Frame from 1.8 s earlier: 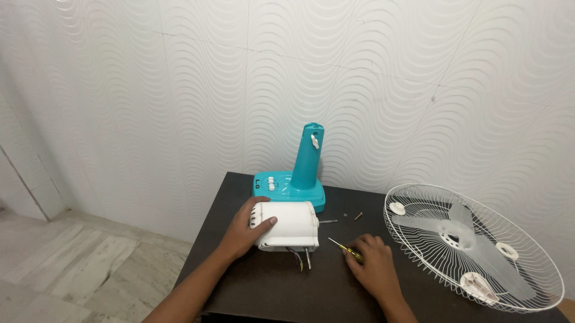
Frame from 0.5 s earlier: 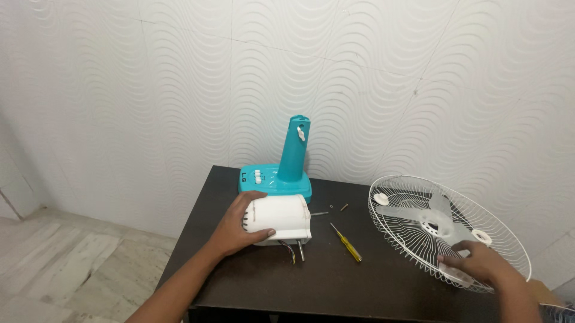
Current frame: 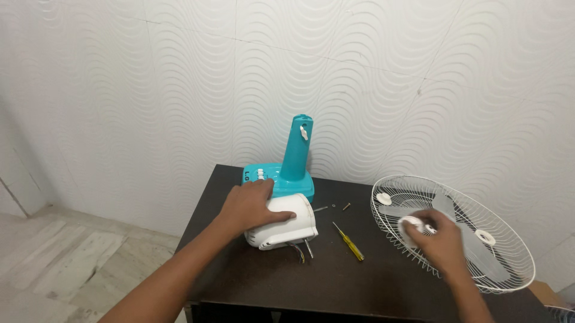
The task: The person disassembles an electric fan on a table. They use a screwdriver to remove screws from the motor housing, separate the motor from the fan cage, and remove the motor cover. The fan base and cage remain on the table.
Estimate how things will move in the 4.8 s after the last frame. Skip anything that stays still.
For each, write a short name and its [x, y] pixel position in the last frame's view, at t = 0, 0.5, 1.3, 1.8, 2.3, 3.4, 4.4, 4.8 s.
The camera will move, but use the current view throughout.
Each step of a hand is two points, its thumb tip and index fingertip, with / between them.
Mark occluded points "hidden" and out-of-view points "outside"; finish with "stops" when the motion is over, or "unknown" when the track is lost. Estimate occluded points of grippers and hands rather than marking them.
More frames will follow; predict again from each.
white fan motor housing: [282, 223] [279, 213] [266, 213] [274, 223] [276, 227] [280, 230] stops
white plastic neck bracket: [415, 229] [335, 245] [334, 243] [335, 226] [324, 224] [333, 201] [319, 212] [321, 210]
left hand: [290, 219]/[267, 197] [296, 222]/[291, 179] [261, 189]/[251, 189] [266, 200]/[265, 191] [266, 202]/[264, 192] [273, 203]/[270, 196] [276, 205]/[274, 197] [276, 206]/[275, 198]
right hand: [403, 226]/[412, 219] [323, 237]/[331, 229] [340, 213]/[340, 234] [337, 222]/[339, 219] [333, 229]/[330, 214] [329, 218]/[334, 195] [341, 205]/[333, 198] [351, 222]/[331, 213]

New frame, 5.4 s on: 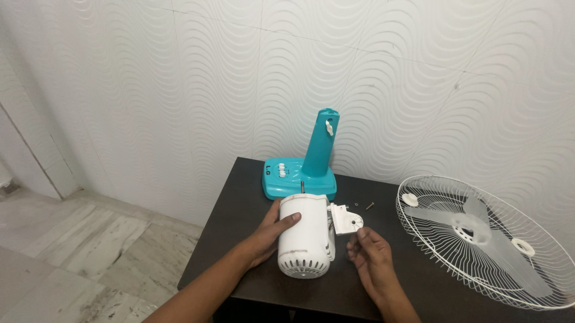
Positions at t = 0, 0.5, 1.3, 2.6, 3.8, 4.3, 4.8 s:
white fan motor housing: [305, 236] [306, 236] [281, 216] [278, 212] [274, 212] [264, 212] [269, 212]
white plastic neck bracket: [346, 220] [347, 219] [305, 182] [299, 177] [292, 175] [277, 171] [285, 173]
teal fan base: [311, 165] [311, 165] [311, 165] [311, 165] [316, 169] [332, 182] [333, 180]
metal bolt: [370, 205] [370, 205] [370, 205] [425, 208] hidden hidden hidden
left hand: [300, 214]/[291, 198] [302, 217]/[292, 197] [262, 191]/[288, 197] [256, 189]/[285, 195] [250, 189]/[281, 189] [242, 184]/[283, 184] [246, 185]/[282, 184]
right hand: [361, 231]/[355, 237] [350, 237]/[346, 230] [347, 234]/[341, 226] [426, 212]/[425, 206] [295, 213]/[295, 186] [334, 201]/[334, 200] [305, 220]/[318, 187]

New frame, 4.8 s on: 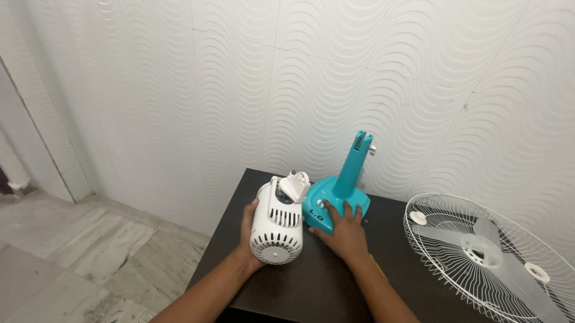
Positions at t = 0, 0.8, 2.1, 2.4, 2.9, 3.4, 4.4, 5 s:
white fan motor housing: [278, 223] [274, 219] [289, 222] [284, 223] [267, 221] [265, 209] [267, 211] [261, 207]
white plastic neck bracket: [295, 186] [288, 180] [311, 190] [303, 186] [302, 203] [297, 203] [297, 212] [303, 220]
teal fan base: [342, 195] [336, 206] [341, 208] [339, 211] [361, 197] [389, 191] [384, 208] [379, 199]
left hand: [256, 196]/[291, 196] [252, 195]/[285, 196] [275, 202]/[271, 200] [262, 195]/[285, 196] [264, 192]/[260, 192] [274, 184]/[255, 183] [303, 183]/[300, 172] [315, 219]/[319, 187]
right hand: [312, 234]/[327, 201] [359, 259]/[338, 227] [319, 209]/[332, 184] [336, 190]/[365, 174] [344, 176]/[361, 162] [352, 203]/[337, 173] [344, 217]/[330, 208] [335, 225]/[323, 182]

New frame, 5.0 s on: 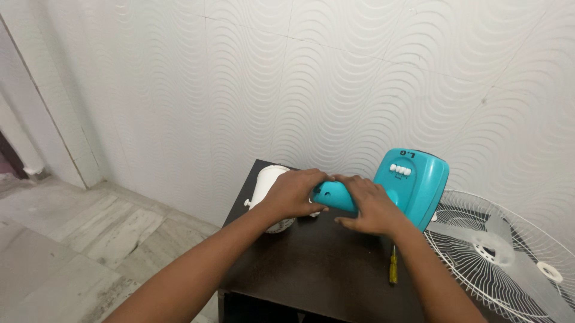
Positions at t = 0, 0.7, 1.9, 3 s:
white plastic neck bracket: [314, 212] [310, 205] [309, 190] [313, 196]
teal fan base: [393, 194] [403, 209] [396, 205] [399, 206]
left hand: [326, 211]/[332, 179] [305, 217]/[305, 191] [303, 205]/[308, 183] [305, 211]/[309, 186]
right hand: [346, 218]/[335, 175] [362, 225]/[352, 201] [349, 208]/[344, 188] [354, 216]/[348, 194]

